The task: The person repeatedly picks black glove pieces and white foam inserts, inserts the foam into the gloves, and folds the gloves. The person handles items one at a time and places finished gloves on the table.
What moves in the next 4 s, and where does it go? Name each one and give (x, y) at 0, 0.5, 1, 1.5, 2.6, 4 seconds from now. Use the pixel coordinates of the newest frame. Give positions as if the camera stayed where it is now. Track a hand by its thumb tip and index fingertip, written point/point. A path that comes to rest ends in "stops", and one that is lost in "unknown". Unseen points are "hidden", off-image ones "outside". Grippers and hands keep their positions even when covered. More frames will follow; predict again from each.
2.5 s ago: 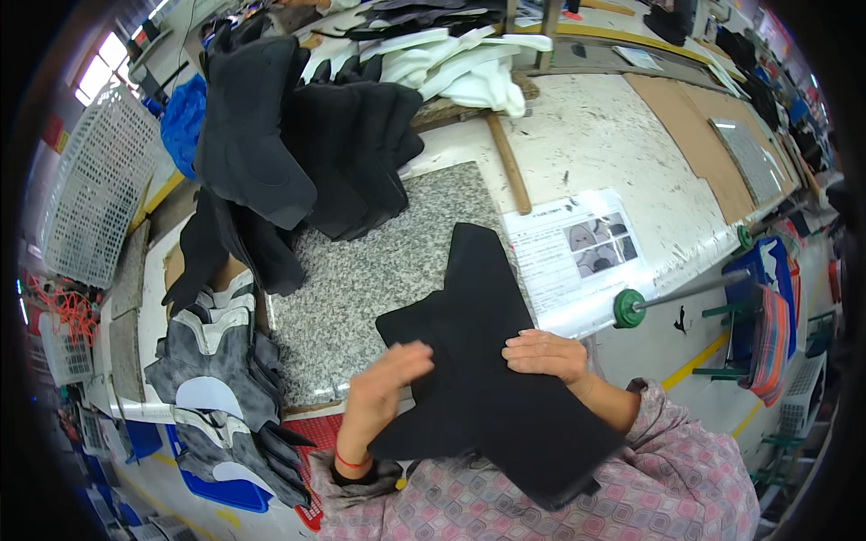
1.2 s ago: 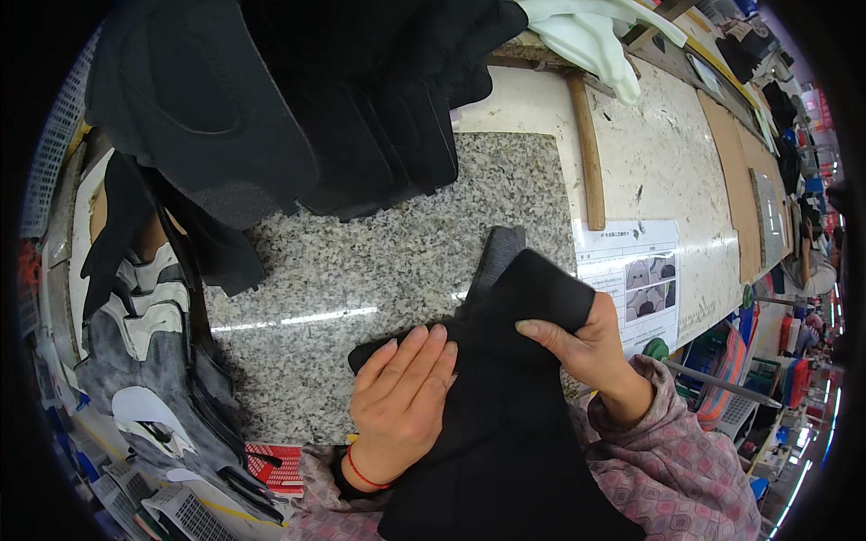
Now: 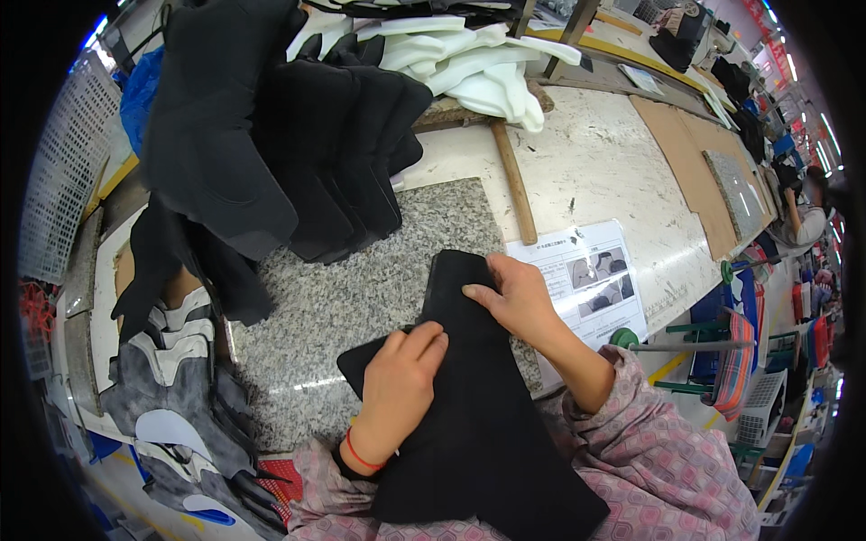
black fabric piece: (467, 413) (461, 401) (455, 409) (452, 407) (457, 401) (464, 380)
left hand: (428, 358)/(443, 337) (427, 349)/(435, 325) (430, 355)/(437, 334) (424, 351)/(437, 337) (425, 319)/(414, 315) (470, 301)/(444, 251)
right hand: (472, 291)/(492, 284) (471, 277)/(493, 278) (478, 296)/(499, 296) (479, 298)/(499, 299) (474, 285)/(492, 295) (484, 262)/(497, 253)

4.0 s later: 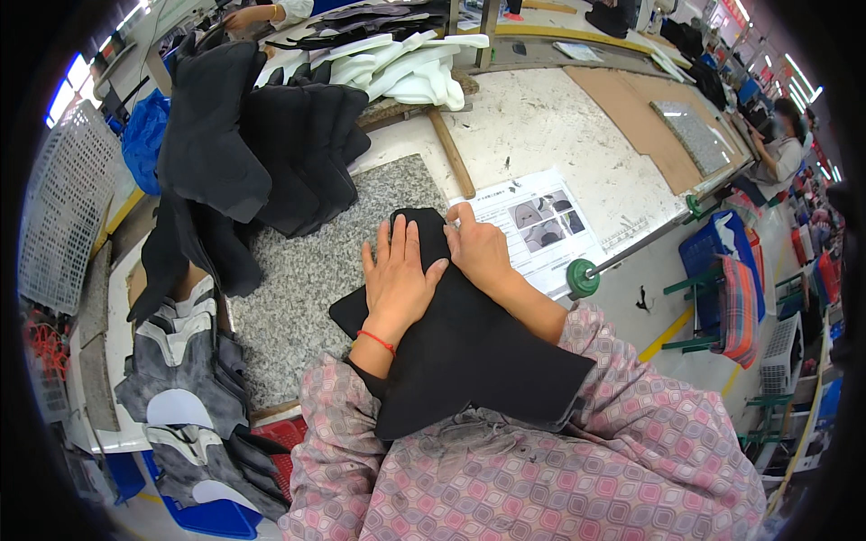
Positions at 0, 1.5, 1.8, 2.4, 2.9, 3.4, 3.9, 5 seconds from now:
black fabric piece: (447, 338) (446, 349) (451, 361) (434, 325) (397, 293) (429, 291) (347, 237) (344, 241)
left hand: (439, 263)/(409, 223) (363, 248)/(345, 229) (319, 247)/(332, 230) (430, 397)/(439, 390) (386, 373)/(389, 366) (485, 393)/(482, 392) (392, 325)/(397, 315) (396, 347)/(404, 321)
right hand: (447, 228)/(455, 216) (393, 279)/(384, 223) (392, 275)/(391, 227) (387, 259)/(385, 222) (423, 189)/(424, 176) (511, 340)/(517, 311) (453, 277)/(455, 248) (428, 262)/(420, 234)

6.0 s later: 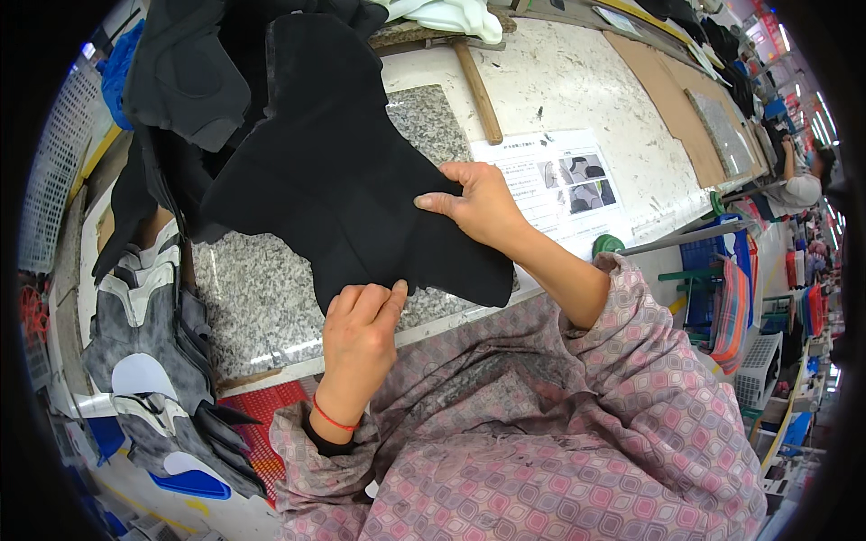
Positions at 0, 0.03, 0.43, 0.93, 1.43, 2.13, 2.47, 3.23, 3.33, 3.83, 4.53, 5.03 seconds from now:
black fabric piece: (345, 176) (345, 176) (338, 169) (344, 165) (345, 160) (328, 162) (325, 161) (643, 448) (656, 518) (589, 408) (519, 382) (465, 424)
left hand: (392, 311)/(402, 284) (392, 311)/(402, 284) (433, 278)/(420, 225) (426, 271)/(413, 224) (376, 257)/(366, 214) (402, 289)/(368, 235) (413, 278)/(380, 226) (518, 385)/(524, 357) (562, 432)/(541, 409) (468, 483)/(426, 385) (454, 395)/(420, 333) (418, 350)/(382, 316)
right hand: (419, 204)/(427, 187) (419, 205)/(427, 187) (410, 200)/(421, 178) (449, 227)/(462, 206) (415, 325)/(412, 247) (417, 287)/(424, 199) (407, 249)/(405, 166) (671, 377)/(750, 325) (743, 462)/(793, 383) (727, 166)/(698, 176) (424, 229)/(440, 213) (392, 126)/(360, 113)

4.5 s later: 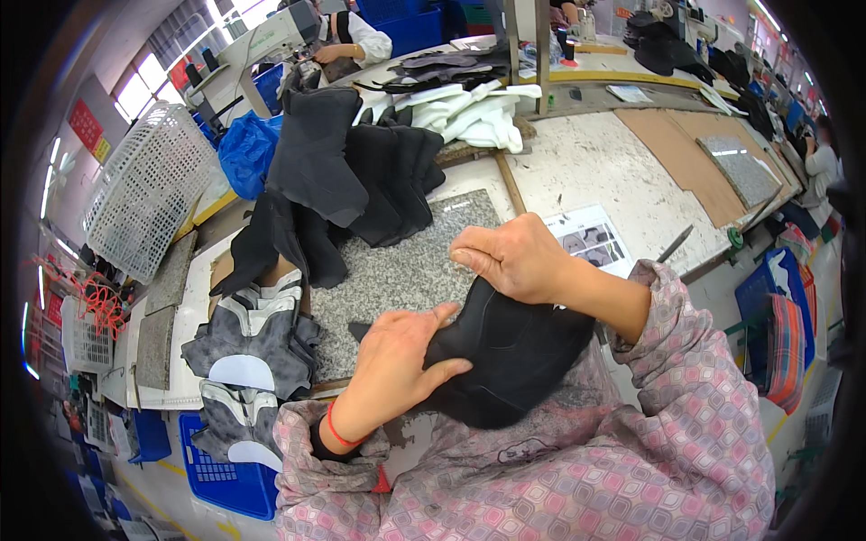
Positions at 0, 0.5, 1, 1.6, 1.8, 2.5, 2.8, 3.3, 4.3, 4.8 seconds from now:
black fabric piece: (507, 345) (470, 352) (319, 162) (322, 129) (319, 156) stops
gray patterned piece with dark padded lining: (244, 426) (244, 426) (244, 426) (244, 426) (244, 426) (244, 426) (261, 428) (262, 432) (192, 484) (468, 354)
left hand: (474, 362)/(455, 321) (447, 309)/(432, 295) (302, 165)/(286, 152) (185, 259)/(189, 247) (194, 406)/(192, 394) (235, 425)/(224, 410) (257, 415)/(253, 399) (246, 430)/(249, 427) (272, 465)/(270, 461) (320, 359)/(326, 359)
right hand: (454, 261)/(464, 257) (437, 216)/(424, 211) (301, 107)/(292, 91) (292, 180)/(284, 176) (292, 254)/(283, 246) (307, 403)/(287, 386) (262, 407)/(248, 397) (261, 401)/(259, 394) (226, 452)/(199, 411) (557, 330)/(547, 317)

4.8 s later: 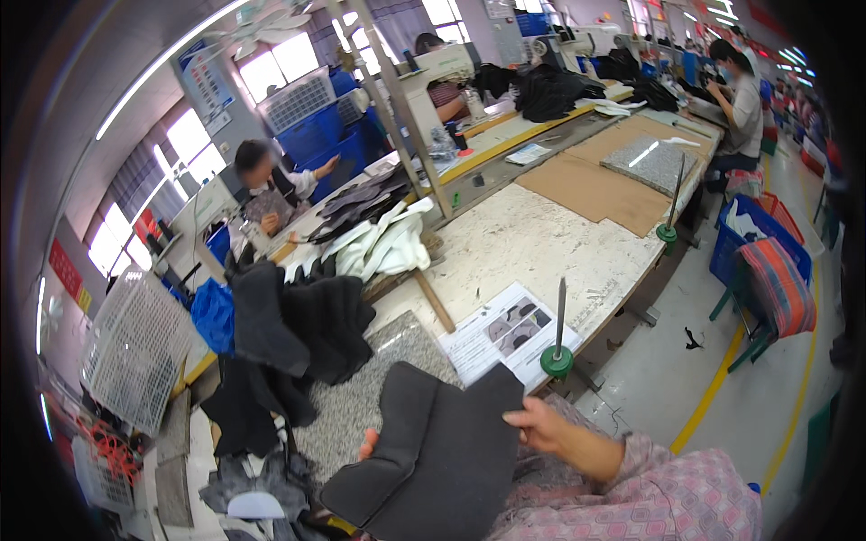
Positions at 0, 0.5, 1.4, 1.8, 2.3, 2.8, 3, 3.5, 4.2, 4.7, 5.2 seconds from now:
gray patterned piece with dark padded lining: (433, 453) (418, 429) (415, 401) stops
left hand: (312, 484)/(318, 483) (285, 472)/(296, 475) (429, 469)/(412, 459) outside (450, 510)/(450, 513) (452, 521)/(452, 522) (449, 530)/(449, 529) (426, 509)/(424, 501) (409, 444)/(408, 438) (414, 445)/(413, 441) (340, 438)/(355, 452)
right hand: (499, 411)/(489, 403) (487, 430)/(494, 421) (551, 441)/(552, 438) (604, 441)/(605, 450) (603, 458)/(611, 465) (588, 458)/(595, 462) (579, 451)/(584, 454) (561, 412)/(559, 410) (410, 345)/(410, 341) (409, 378)/(407, 376) (352, 425)/(346, 422)

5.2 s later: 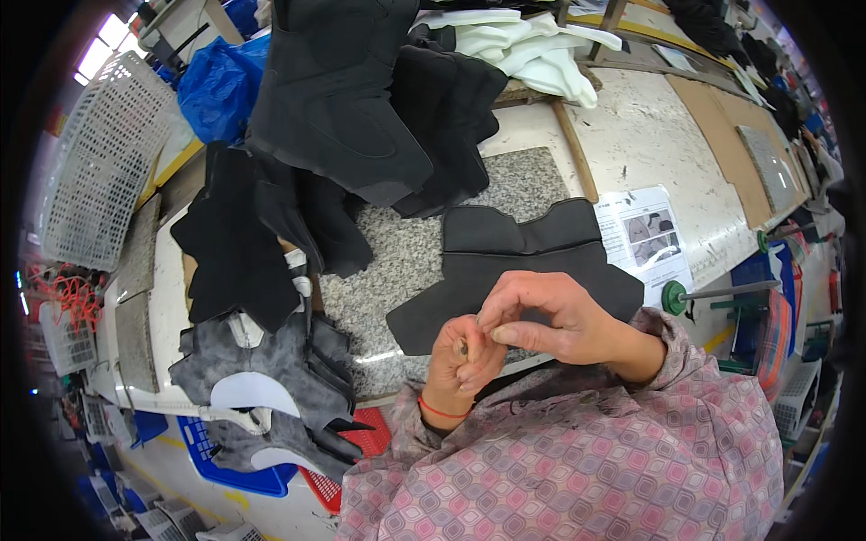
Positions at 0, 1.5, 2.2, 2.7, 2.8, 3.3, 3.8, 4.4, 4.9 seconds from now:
left hand: (457, 343)/(468, 363) (541, 320)/(550, 354) (560, 338)/(552, 360) (538, 350)/(548, 359) (540, 347)/(551, 354) (560, 352)/(564, 355) (565, 332)/(560, 369) (620, 372)/(613, 370) (624, 385)/(623, 383)
right hand: (500, 337)/(489, 329) (580, 345)/(586, 327) (592, 351)/(597, 342) (588, 358)/(579, 351) (590, 356)/(584, 347) (583, 363)/(589, 353) (592, 345)/(585, 335) (637, 366)/(631, 372) (664, 290)/(657, 331)

